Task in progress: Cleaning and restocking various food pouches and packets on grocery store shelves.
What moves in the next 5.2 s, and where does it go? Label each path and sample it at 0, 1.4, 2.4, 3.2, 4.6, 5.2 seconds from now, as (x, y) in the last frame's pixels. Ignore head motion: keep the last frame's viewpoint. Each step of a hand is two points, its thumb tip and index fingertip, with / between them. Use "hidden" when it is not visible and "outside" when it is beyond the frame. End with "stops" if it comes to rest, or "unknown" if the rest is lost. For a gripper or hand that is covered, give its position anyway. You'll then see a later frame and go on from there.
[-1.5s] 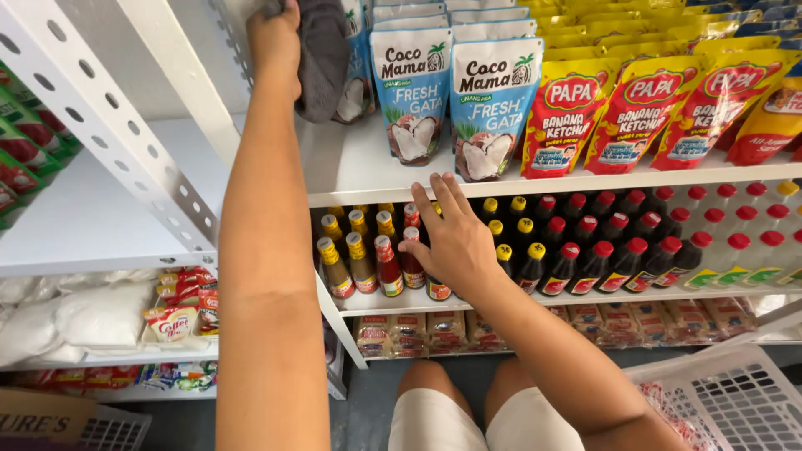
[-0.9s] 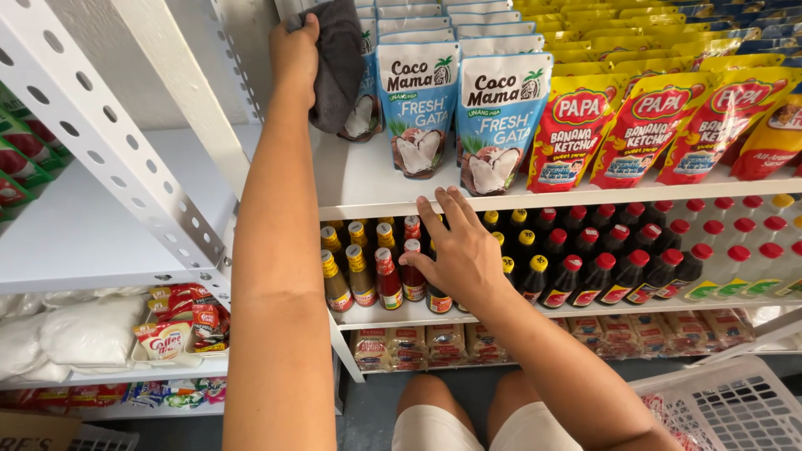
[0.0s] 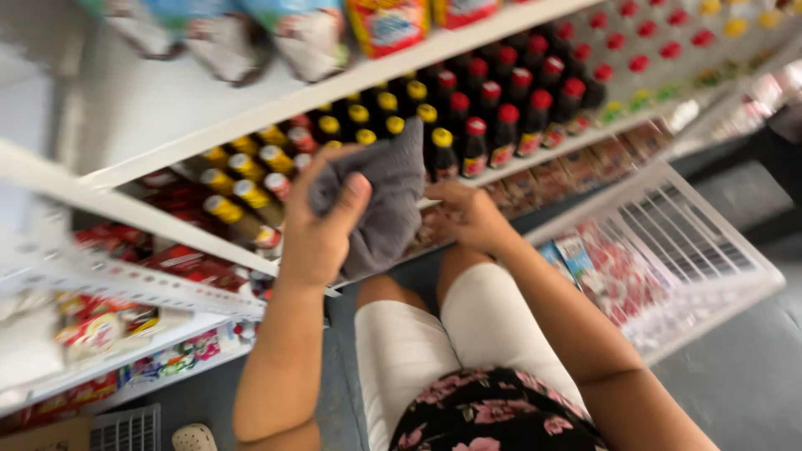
grey cleaning cloth: (378, 200) (548, 279) (527, 266) (591, 208) (587, 163) (579, 257)
blue Coco Mama coconut milk pouch: (576, 257) (571, 241) (630, 212) (638, 193) (602, 228) (617, 200)
left hand: (366, 180)/(363, 158) (557, 275)/(556, 264) (531, 257)/(534, 239) (638, 253)/(661, 217) (592, 186)/(596, 147) (571, 280)/(586, 266)
right hand: (434, 218)/(423, 192) (567, 258)/(580, 263) (639, 234)/(611, 221) (678, 225)/(630, 210) (633, 208)/(570, 193) (629, 189)/(587, 172)

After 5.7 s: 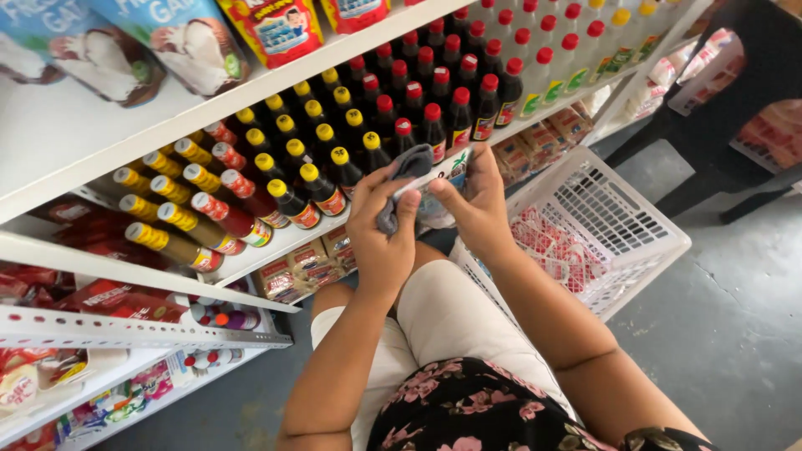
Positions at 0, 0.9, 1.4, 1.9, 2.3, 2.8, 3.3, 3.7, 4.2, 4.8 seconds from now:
grey cleaning cloth: (403, 182) outside outside outside outside outside outside outside (434, 195) (473, 238)
blue Coco Mama coconut milk pouch: (439, 188) outside outside outside outside outside outside hidden hidden hidden
blue Coco Mama coconut milk pouch: (492, 228) (492, 228) (492, 228) (492, 228) (492, 228) (492, 228) (492, 228) (492, 228) (492, 228) (476, 220)
left hand: (419, 194)/(406, 181) outside outside outside outside outside outside outside (440, 200)/(423, 173) (477, 229)/(469, 218)
right hand: (435, 182)/(450, 156) (199, 210)/(185, 139) (114, 195)/(89, 158) (56, 179)/(49, 144) (52, 187)/(47, 143) (53, 192)/(50, 142) (71, 175)/(66, 127) (227, 178)/(216, 161) (502, 197)/(502, 190) (484, 225)/(494, 215)

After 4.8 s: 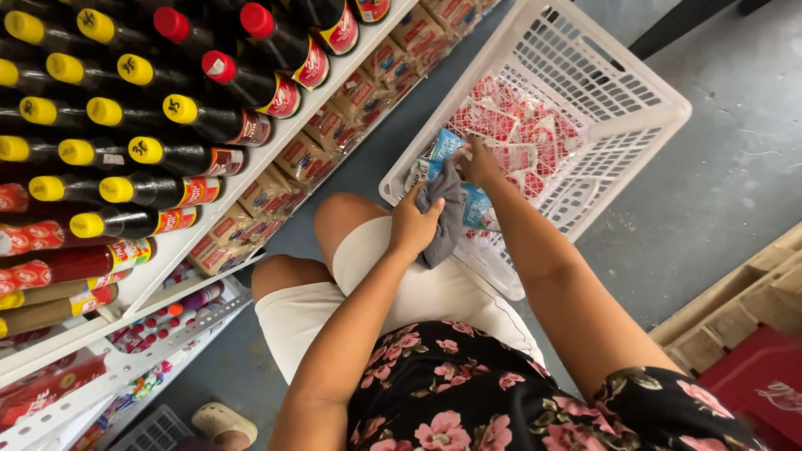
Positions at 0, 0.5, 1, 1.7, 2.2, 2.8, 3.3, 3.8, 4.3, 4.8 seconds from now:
grey cleaning cloth: (441, 210) (446, 214) (433, 208) (438, 180) (445, 214) (419, 243) (478, 245) (451, 194) (481, 236) (462, 240)
blue Coco Mama coconut milk pouch: (447, 150) (451, 148) (455, 162) (493, 202) (489, 179) (463, 196) (492, 198) (509, 204) (499, 184) (504, 186)
left hand: (443, 199)/(432, 182) (445, 199)/(437, 184) (434, 198)/(434, 181) (483, 206)/(489, 166) (499, 248)/(517, 212) (442, 234)/(439, 195) (482, 257)/(473, 223) (489, 234)/(526, 202) (474, 277)/(495, 245) (465, 265)/(482, 245)
right hand: (457, 156)/(468, 138) (457, 146)/(466, 128) (464, 156)/(467, 148) (533, 179)/(482, 168) (586, 204)/(500, 163) (506, 154)/(500, 123) (529, 168)/(470, 135) (599, 175)/(490, 114) (580, 123)/(464, 111) (598, 127)/(479, 99)

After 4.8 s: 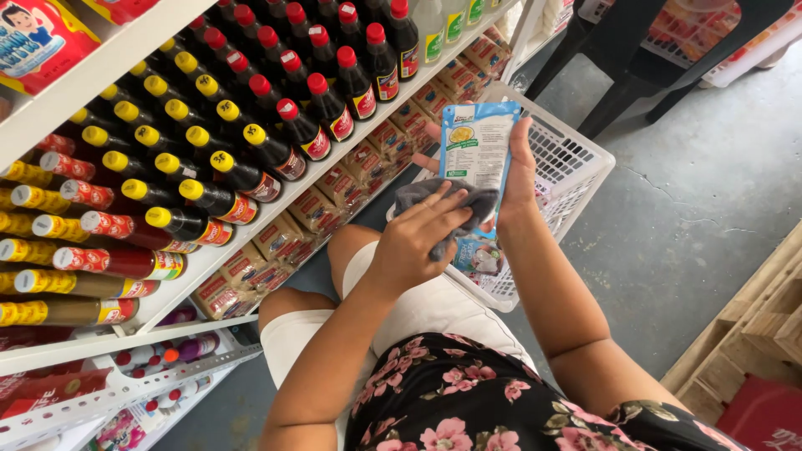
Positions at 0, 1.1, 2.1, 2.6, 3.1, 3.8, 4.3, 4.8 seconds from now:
grey cleaning cloth: (449, 207) (355, 194) outside outside outside outside (417, 161) (428, 172)
blue Coco Mama coconut milk pouch: (476, 165) (396, 149) outside outside outside outside stops
blue Coco Mama coconut milk pouch: (479, 257) (479, 257) (479, 257) (479, 257) (479, 257) (479, 257) (479, 257) (438, 234)
left hand: (452, 232)/(464, 205) (393, 201)/(361, 169) outside outside outside outside (421, 169)/(414, 156) (434, 177)/(428, 169)
right hand: (535, 118)/(454, 111) (407, 194)/(417, 86) outside outside outside (273, 178)/(259, 154) (455, 192)/(456, 176) (448, 229)/(450, 221)

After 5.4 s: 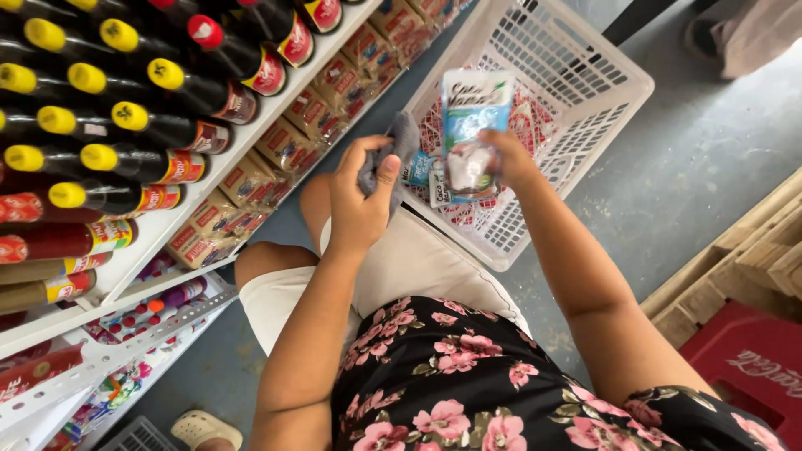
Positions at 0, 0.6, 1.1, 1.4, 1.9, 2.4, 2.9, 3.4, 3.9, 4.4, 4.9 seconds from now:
grey cleaning cloth: (391, 160) (429, 106) (419, 212) (379, 255) (346, 180) (403, 200) (294, 263) (35, 387) outside outside outside
blue Coco Mama coconut milk pouch: (475, 132) (521, 189) (482, 201) (387, 187) (430, 161) (449, 144) (312, 161) outside outside outside outside
left hand: (401, 157)/(392, 145) (526, 171)/(526, 96) (445, 247)/(445, 217) (399, 235)/(368, 190) (375, 198)/(346, 167) (442, 237)/(463, 196) (335, 256)/(259, 206) outside outside outside outside
right hand: (478, 143)/(465, 129) (561, 144)/(462, 92) (536, 110)/(444, 66) (445, 125)/(426, 78) (476, 94)/(414, 75) (500, 91)/(403, 68) (335, 139)/(341, 65) (28, 346)/outside outside outside outside

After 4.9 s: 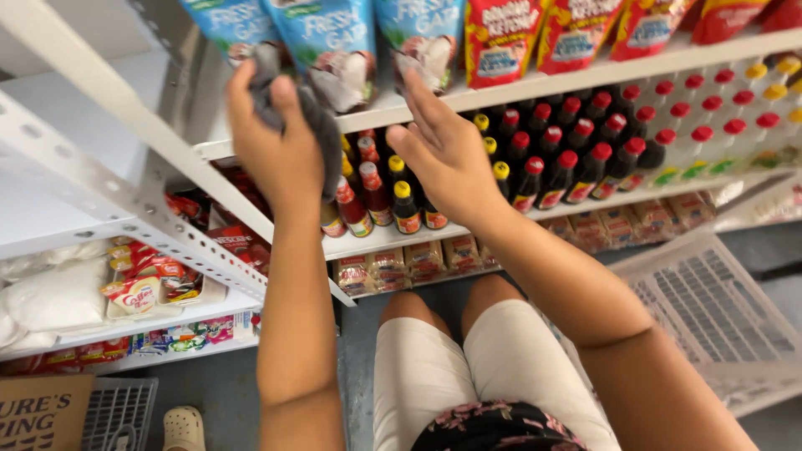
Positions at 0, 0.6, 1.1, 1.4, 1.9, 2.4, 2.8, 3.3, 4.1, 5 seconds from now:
grey cleaning cloth: (301, 119) (596, 295) (630, 304) (621, 301) (611, 282) (681, 232) (639, 255) (577, 275) (622, 241) (503, 275)
blue Coco Mama coconut milk pouch: (633, 361) (633, 361) (574, 352) (567, 348) (695, 285) (711, 280) (680, 251) (715, 242) (659, 284) (601, 211)
left hand: (288, 81)/(263, 66) (614, 326)/(605, 265) (640, 328)/(638, 280) (631, 322)/(630, 279) (625, 301)/(621, 261) (706, 272)/(744, 232) (672, 306)/(705, 280) (576, 285)/(584, 273) (627, 270)/(643, 238) (516, 261)/(493, 216)
right hand: (400, 132)/(411, 78) (641, 298)/(641, 291) (571, 365)/(585, 342) (572, 372)/(577, 363) (671, 305)/(667, 288) (719, 296)/(645, 257) (745, 299)/(643, 249) (727, 238)/(663, 206) (645, 242)/(584, 217) (554, 223)/(599, 172)

